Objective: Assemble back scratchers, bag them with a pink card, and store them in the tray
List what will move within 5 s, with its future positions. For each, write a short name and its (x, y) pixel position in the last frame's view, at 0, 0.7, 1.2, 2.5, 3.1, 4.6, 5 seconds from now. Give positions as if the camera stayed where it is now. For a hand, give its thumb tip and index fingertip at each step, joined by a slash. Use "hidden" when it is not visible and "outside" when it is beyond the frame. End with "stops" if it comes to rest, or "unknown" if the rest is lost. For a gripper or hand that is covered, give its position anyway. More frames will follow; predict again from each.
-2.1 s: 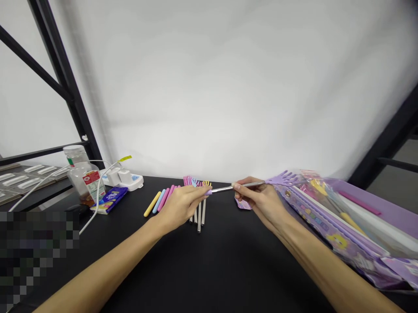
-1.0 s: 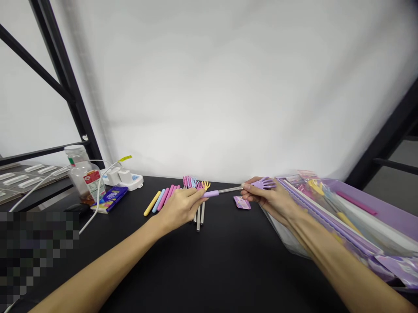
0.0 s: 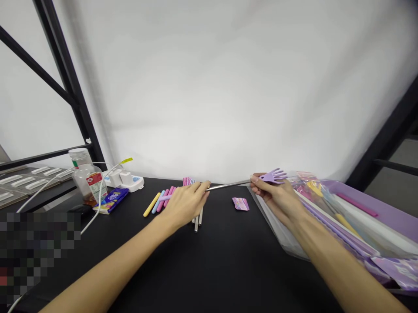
purple telescopic back scratcher: (223, 186) (222, 176) (214, 185) (229, 170) (237, 169) (236, 177) (235, 174)
left hand: (205, 192)/(207, 186) (188, 180)/(186, 181) (212, 187)/(209, 186) (239, 175)/(234, 176) (235, 173)/(223, 178) (227, 183)/(222, 188) (234, 178)/(228, 185)
right hand: (251, 177)/(253, 177) (298, 162)/(302, 167) (301, 164)/(296, 170) (302, 163)/(296, 174) (302, 162)/(292, 174) (296, 161)/(286, 173) (304, 169)/(291, 176)

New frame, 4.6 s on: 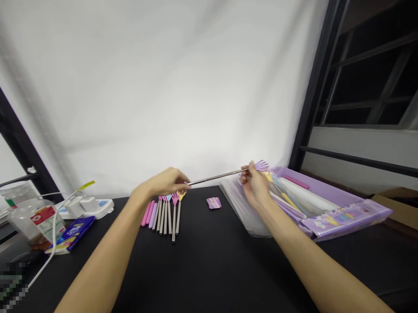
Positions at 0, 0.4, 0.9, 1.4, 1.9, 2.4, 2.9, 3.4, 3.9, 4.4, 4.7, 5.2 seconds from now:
purple telescopic back scratcher: (202, 180) (202, 178) (192, 180) (180, 183) (183, 180) (196, 179) (215, 174) (211, 175) (209, 179) (203, 191) stops
clear plastic bag: (246, 210) (246, 210) (246, 210) (246, 210) (246, 210) (246, 210) (246, 210) (246, 210) (246, 210) (246, 210) (249, 208) (227, 181)
left hand: (195, 187)/(192, 193) (200, 182)/(197, 189) (191, 185)/(191, 190) (195, 185)/(196, 187) (198, 183)/(195, 189) (198, 183)/(188, 191) (195, 183)/(179, 190) (200, 181)/(193, 189) (202, 182)/(203, 181) (197, 197)/(191, 200) (197, 197)/(191, 200) (193, 195)/(186, 199)
right hand: (245, 158)/(240, 169) (254, 163)/(245, 170) (245, 167)/(236, 172) (239, 167)/(232, 173) (252, 163)/(241, 173) (243, 165)/(233, 174) (242, 163)/(233, 171) (228, 169)/(230, 172) (221, 174)/(221, 183) (251, 203)/(247, 202) (256, 202)/(250, 200) (224, 184)/(231, 189)

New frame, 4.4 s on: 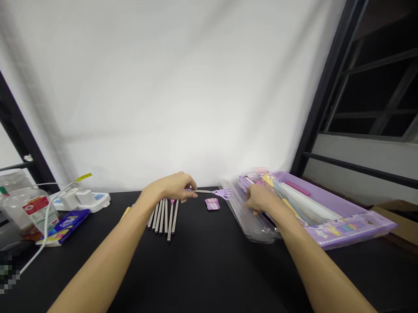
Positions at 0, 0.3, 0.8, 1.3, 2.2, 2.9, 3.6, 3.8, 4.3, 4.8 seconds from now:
purple telescopic back scratcher: (202, 191) (201, 192) (199, 190) (196, 191) (195, 200) (194, 189) (194, 194) (194, 194) (196, 187) (202, 186)
clear plastic bag: (250, 213) (249, 212) (225, 183) (222, 196) (219, 187) (220, 183) (221, 182) (219, 182) (216, 180) (209, 182)
left hand: (196, 197)/(189, 200) (196, 197)/(189, 200) (192, 195)/(185, 198) (187, 196)/(181, 201) (189, 205)/(184, 208) (189, 196)/(189, 194) (190, 201)/(188, 201) (192, 202)/(188, 203) (195, 196)/(191, 195) (202, 195)/(199, 195)
right hand: (250, 207)/(247, 205) (255, 206)/(249, 204) (224, 186)/(231, 191) (226, 190)/(233, 180) (226, 180)/(232, 174) (231, 176)/(239, 172) (233, 173)/(240, 168) (231, 175)/(238, 168) (230, 176)/(237, 169) (224, 176)/(233, 170)

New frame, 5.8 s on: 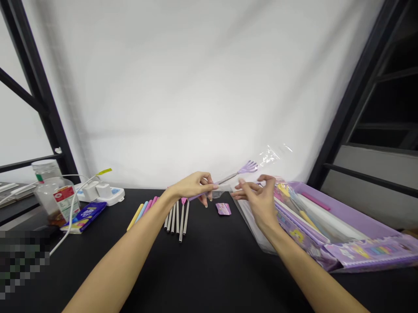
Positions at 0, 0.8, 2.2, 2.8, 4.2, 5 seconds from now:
purple telescopic back scratcher: (223, 180) (246, 185) (230, 196) (230, 196) (239, 193) (216, 238)
clear plastic bag: (250, 170) (258, 184) (232, 188) (232, 188) (238, 194) (214, 247)
left hand: (223, 189)/(212, 189) (220, 200)/(218, 198) (224, 222)/(221, 220) (224, 226)/(217, 223) (231, 200)/(226, 186) (214, 197)/(216, 179)
right hand: (240, 180)/(254, 172) (239, 186)/(240, 180) (227, 184)/(228, 192) (227, 186)/(228, 194) (240, 184)/(240, 181) (226, 201)/(225, 197)

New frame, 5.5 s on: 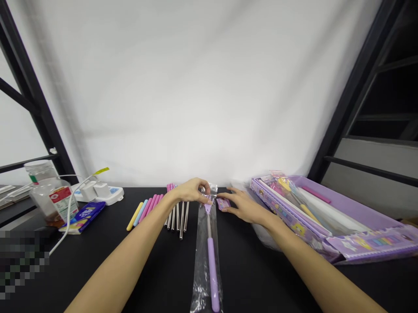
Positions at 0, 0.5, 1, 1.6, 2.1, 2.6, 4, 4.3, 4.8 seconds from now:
purple telescopic back scratcher: (210, 243) (205, 247) (205, 252) (205, 251) (208, 251) (264, 195) (283, 198) stops
clear plastic bag: (208, 249) (200, 252) (202, 252) (202, 251) (205, 251) (262, 194) (281, 195) stops
small pink card: (223, 204) (229, 186) (230, 185) (228, 189) (223, 193) (213, 157) (265, 173) stops
metal rod with yellow claw: (187, 211) (187, 211) (187, 211) (187, 211) (187, 211) (187, 211) (187, 211) (191, 208) (195, 206)
left hand: (213, 205)/(209, 196) (215, 211)/(223, 184) (222, 214)/(233, 175) (227, 213)/(229, 169) (222, 210)/(224, 170) (224, 163)/(206, 148) (173, 198)/(177, 198) (160, 199)/(167, 197) (144, 206)/(148, 200)
right hand: (224, 208)/(217, 196) (229, 191)/(228, 181) (231, 187)/(237, 187) (231, 185)/(230, 187) (228, 189)/(235, 180) (238, 187)/(238, 177) (192, 207)/(194, 201) (190, 210)/(191, 201) (196, 207)/(196, 197)

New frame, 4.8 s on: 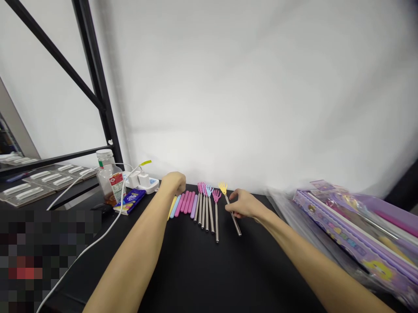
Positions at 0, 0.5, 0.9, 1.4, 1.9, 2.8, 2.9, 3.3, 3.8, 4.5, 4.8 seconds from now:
metal rod with yellow claw: (231, 210) (242, 211) (251, 204) (281, 187) (283, 186) (286, 188) (287, 188) (287, 193) (268, 185) (269, 199) (273, 201)
yellow handle grip: (172, 207) (176, 206) (184, 202) (228, 196) (229, 192) (230, 188) (230, 188) (233, 189) (231, 183) (246, 193) (251, 194)
left hand: (178, 199)/(181, 194) (180, 206)/(182, 196) (194, 199)/(188, 190) (244, 206)/(233, 207) (245, 199)/(238, 202) (242, 192)/(234, 199) (241, 192)/(234, 199) (248, 194)/(237, 200) (242, 189)/(236, 192) (254, 198)/(242, 201) (259, 200)/(252, 204)
right hand: (229, 210)/(229, 200) (241, 212)/(237, 206) (246, 203)/(247, 202) (268, 184)/(272, 185) (272, 184)/(276, 183) (275, 186)/(275, 186) (275, 186)/(274, 187) (268, 188)/(271, 193) (280, 183)/(277, 181) (269, 200)/(275, 214) (273, 199)/(275, 213)

